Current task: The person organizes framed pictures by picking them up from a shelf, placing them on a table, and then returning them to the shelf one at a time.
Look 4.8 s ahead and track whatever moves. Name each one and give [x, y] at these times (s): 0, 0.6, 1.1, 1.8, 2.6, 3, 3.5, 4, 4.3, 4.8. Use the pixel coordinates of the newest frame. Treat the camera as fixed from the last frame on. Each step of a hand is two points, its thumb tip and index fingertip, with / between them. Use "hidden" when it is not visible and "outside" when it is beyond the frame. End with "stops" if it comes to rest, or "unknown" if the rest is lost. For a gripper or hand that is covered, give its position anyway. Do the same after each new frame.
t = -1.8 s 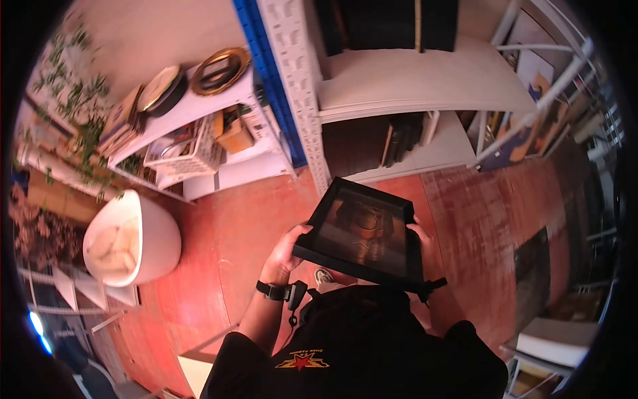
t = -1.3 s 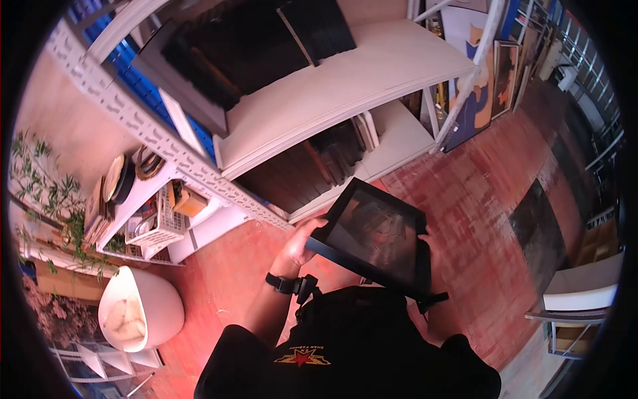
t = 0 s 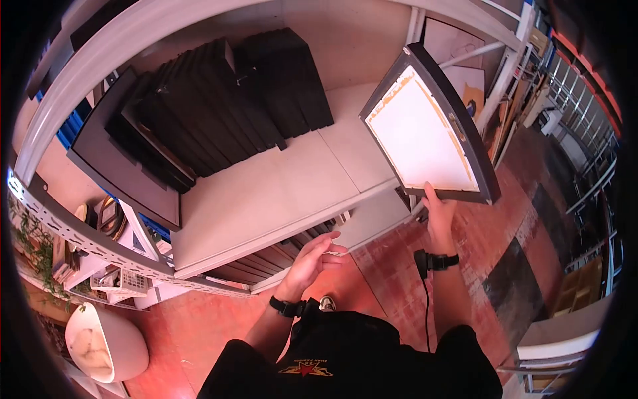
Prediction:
black frame with dark brown poster: [427, 132] [361, 76] [340, 66] [328, 65] [316, 70] [316, 69] [319, 68] [319, 69] [322, 74] hidden
left hand: [326, 238]/[339, 234] [292, 222]/[301, 216] [311, 199]/[311, 193] unknown
right hand: [427, 185]/[436, 178] [373, 112]/[380, 114] [348, 94]/[357, 96] [328, 91]/[336, 90] [329, 117]/[325, 102] [328, 118]/[332, 110] [323, 115]/[336, 87] [329, 118]/[340, 95] [319, 153]/[316, 152] [288, 324]/[290, 323]

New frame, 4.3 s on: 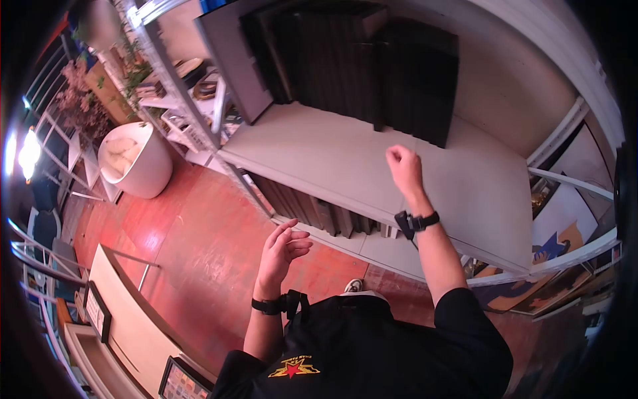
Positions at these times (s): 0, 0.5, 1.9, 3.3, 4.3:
left hand: [286, 230]/[296, 221] [179, 309]/[186, 301] [123, 308]/[127, 304] [119, 340]/[123, 337] [113, 322]/[116, 321]
right hand: [390, 153]/[390, 150] [246, 249]/[250, 250] [161, 225]/[162, 223] [107, 273]/[108, 270] [93, 286]/[94, 283]

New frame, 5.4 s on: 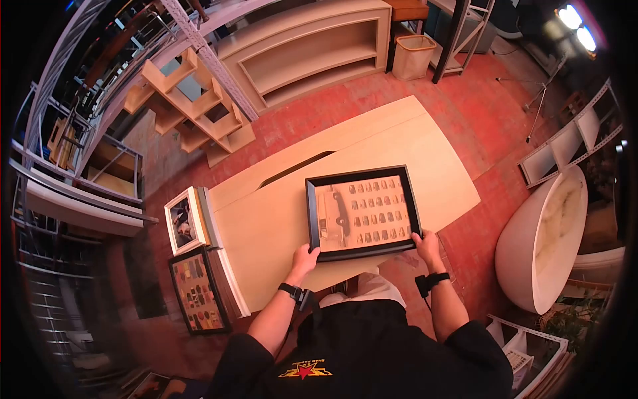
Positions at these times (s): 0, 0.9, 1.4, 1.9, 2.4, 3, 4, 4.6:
black frame with vintage car poster: [362, 212] [418, 307] [397, 395] outside outside outside hidden hidden
left hand: [318, 249]/[313, 251] [361, 295]/[371, 277] [361, 371]/[374, 361] outside outside outside outside outside
right hand: [413, 234]/[417, 233] [422, 344]/[415, 344] [378, 398]/[374, 396] outside outside outside outside outside

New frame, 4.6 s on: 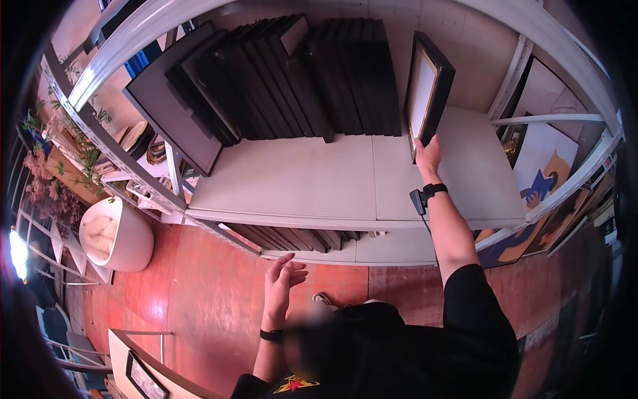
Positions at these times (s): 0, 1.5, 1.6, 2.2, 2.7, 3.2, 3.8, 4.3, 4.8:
black frame with vintage car poster: [427, 95] [400, 77] [400, 76] [395, 84] stops
left hand: [288, 262]/[293, 255] [332, 243]/[332, 236] [329, 245]/[329, 239] [283, 274]/[285, 266] [212, 352]/[213, 344] outside [175, 394]/[181, 392] [168, 386]/[173, 386] [169, 385]/[167, 392]
right hand: [415, 139]/[431, 136] [401, 124]/[403, 113] [401, 124]/[403, 113] [364, 165]/[367, 164] [249, 282]/[253, 277] [199, 344]/[203, 339] [158, 315]/[163, 313] [151, 314]/[152, 313] [150, 332]/[150, 328]

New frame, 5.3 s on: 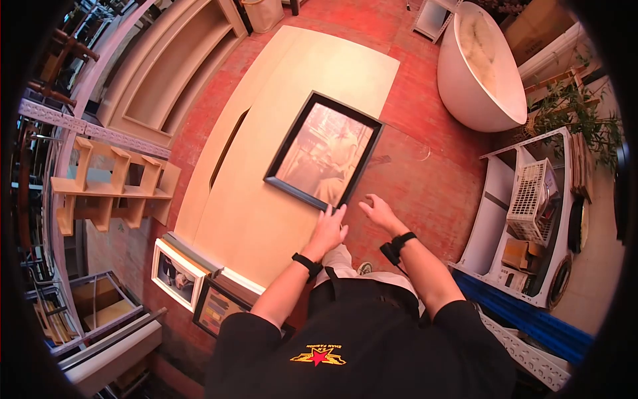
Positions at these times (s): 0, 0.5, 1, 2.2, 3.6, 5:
black frame with sepia portrait: [324, 152] [336, 155] [396, 182] outside outside outside
left hand: [344, 226]/[340, 205] [291, 192]/[285, 184] [340, 194]/[331, 184] [437, 393]/[441, 387] outside outside
right hand: [359, 205]/[365, 196] [363, 189]/[362, 195] [426, 217]/[425, 222] outside/[401, 398] outside outside

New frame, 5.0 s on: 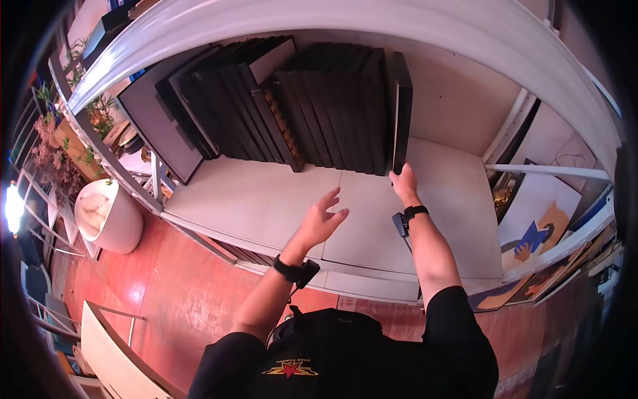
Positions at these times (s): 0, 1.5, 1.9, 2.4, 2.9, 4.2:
black frame with sepia portrait: [400, 112] [384, 110] [384, 110] [384, 110] hidden hidden
left hand: [347, 211]/[336, 187] [304, 224]/[302, 208] [244, 247]/[244, 236] [197, 287]/[197, 279] [215, 354]/[207, 349] outside
right hand: [391, 172]/[399, 161] [383, 181]/[394, 178] [336, 220]/[345, 226] [252, 250]/[259, 251] [256, 288]/[254, 282] outside

